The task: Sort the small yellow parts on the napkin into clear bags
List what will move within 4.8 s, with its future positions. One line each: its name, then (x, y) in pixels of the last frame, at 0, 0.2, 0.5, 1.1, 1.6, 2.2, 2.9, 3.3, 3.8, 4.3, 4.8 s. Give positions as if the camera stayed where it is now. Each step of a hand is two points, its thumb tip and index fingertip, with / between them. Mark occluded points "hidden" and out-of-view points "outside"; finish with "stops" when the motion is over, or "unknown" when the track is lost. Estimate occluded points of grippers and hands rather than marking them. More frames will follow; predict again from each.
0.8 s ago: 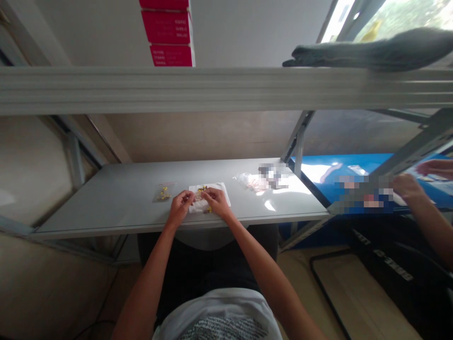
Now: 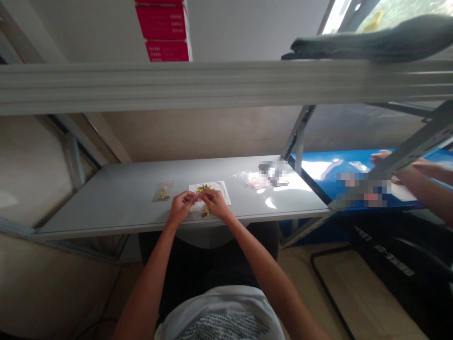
small clear zip bag: (200, 207) (199, 209) (200, 209) (163, 191) (164, 195) stops
small clear zip bag: hidden hidden hidden hidden hidden hidden (241, 181) (249, 180) (200, 194) (200, 196) (198, 197)
left hand: (199, 196)/(197, 198) (199, 196)/(197, 198) (198, 196)/(196, 199) (157, 191)/(154, 184) (149, 190)/(145, 180) (172, 196)/(170, 193) (169, 196)/(168, 192) (169, 196)/(169, 191) (195, 191)/(193, 187) (193, 192)/(196, 188) (211, 203)/(204, 186)
right hand: (198, 194)/(199, 201) (198, 195)/(198, 203) (199, 195)/(199, 202) (204, 189)/(202, 189) (207, 188)/(211, 199) (241, 181)/(240, 171) (242, 182)/(242, 176) (243, 177)/(240, 175) (206, 193)/(203, 184) (205, 194)/(205, 185) (205, 194)/(205, 190)

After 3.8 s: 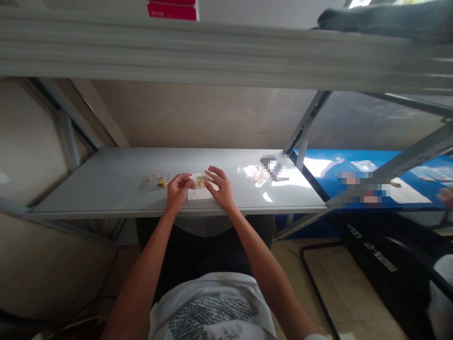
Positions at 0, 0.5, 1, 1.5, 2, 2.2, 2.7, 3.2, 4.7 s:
small clear zip bag: (199, 183) (199, 185) (197, 186) (185, 185) (188, 186) (190, 187) (193, 189) stops
left hand: (194, 180)/(192, 176) (192, 181)/(196, 177) (209, 193)/(203, 176) (197, 183)/(191, 171) (200, 187)/(193, 173) (201, 189)/(196, 177) (204, 193)/(201, 180) (203, 190)/(195, 176) (206, 194)/(198, 176)
right hand: (205, 183)/(203, 174) (205, 184)/(204, 174) (204, 184)/(204, 180) (214, 180)/(209, 180) (205, 185)/(202, 187) (207, 182)/(204, 184) (201, 187)/(195, 185) (206, 185)/(200, 178) (204, 186)/(197, 184)

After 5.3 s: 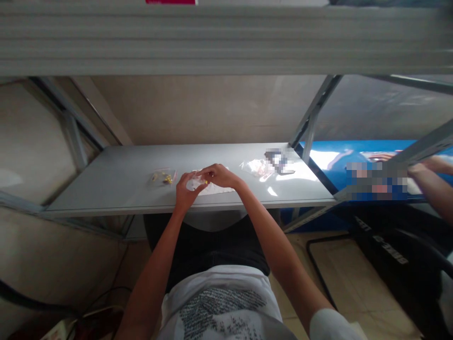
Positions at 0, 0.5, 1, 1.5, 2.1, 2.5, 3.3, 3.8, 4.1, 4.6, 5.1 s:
small clear zip bag: (195, 182) (194, 182) (199, 182) (191, 180) (188, 180) (186, 180) (199, 185) (200, 184) (200, 183) (199, 184) (186, 181)
left hand: (205, 183)/(198, 173) (206, 184)/(199, 174) (209, 189)/(204, 176) (202, 181)/(194, 173) (194, 175)/(192, 170) (195, 177)/(190, 170) (210, 190)/(204, 173) unknown
right hand: (207, 174)/(197, 176) (216, 177)/(213, 176) (210, 179)/(209, 179) (217, 174)/(210, 171) (206, 185)/(205, 186) (206, 186)/(203, 188) (206, 180)/(204, 180) (208, 183)/(205, 184) (210, 177)/(207, 177) (210, 177)/(204, 177) (210, 183)/(205, 181)

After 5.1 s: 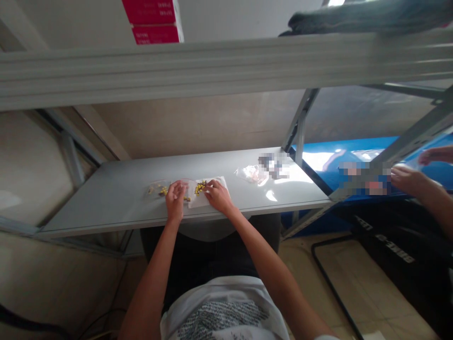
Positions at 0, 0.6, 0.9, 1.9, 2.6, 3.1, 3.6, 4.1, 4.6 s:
small clear zip bag: (183, 192) (198, 196) (201, 194) (201, 196) (203, 203) (202, 203) (202, 204) (203, 208) (204, 208)
left hand: (186, 186)/(182, 182) (199, 191)/(199, 186) (193, 189)/(194, 185) (193, 189)/(196, 190) (199, 194)/(200, 196) (198, 192)/(199, 194) (199, 192)/(199, 195) (202, 194)/(201, 197) (203, 195)/(201, 198)
right hand: (206, 192)/(202, 190) (204, 187)/(202, 190) (207, 185)/(205, 188) (208, 187)/(208, 184) (203, 193)/(203, 197) (203, 192)/(203, 197) (204, 191)/(205, 199) stops

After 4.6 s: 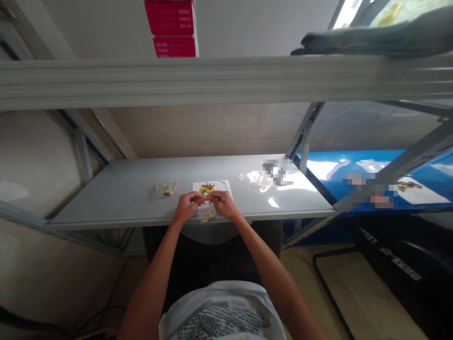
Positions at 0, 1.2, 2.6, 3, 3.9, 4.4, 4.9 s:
small clear zip bag: (207, 211) (166, 189) stops
small clear zip bag: hidden (247, 178) (207, 194) (203, 199) (201, 199) stops
left hand: (206, 198)/(204, 201) (178, 192)/(176, 183) (207, 191)/(207, 190) (199, 192)/(199, 195) (210, 201)/(204, 189) stops
right hand: (208, 196)/(207, 204) (253, 185)/(251, 176) (211, 192)/(215, 181) (207, 197)/(210, 191) (211, 194)/(210, 194) (204, 198)/(200, 199) (205, 198)/(201, 196)

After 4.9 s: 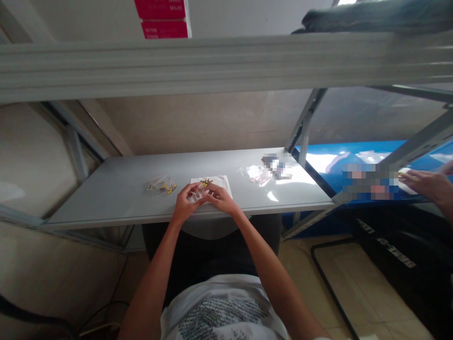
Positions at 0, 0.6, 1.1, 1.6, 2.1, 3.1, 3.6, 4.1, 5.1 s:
small clear zip bag: (196, 195) (196, 196) (187, 190) (188, 191) (188, 191) (188, 192) (188, 192) (190, 192) (178, 189)
left hand: (207, 197)/(201, 185) (208, 200)/(202, 186) (200, 189)/(194, 179) (198, 192)/(191, 179) (199, 193)/(193, 182) (198, 193)/(193, 182) (198, 194)/(193, 182) (201, 194)/(196, 182) (169, 183)/(181, 175)
right hand: (203, 194)/(200, 192) (204, 191)/(198, 191) (217, 181)/(212, 180) (210, 182)/(207, 184) (212, 181)/(208, 181) (213, 182)/(211, 184) (211, 183)/(209, 186) (212, 179)/(209, 179) (216, 182)/(212, 180)

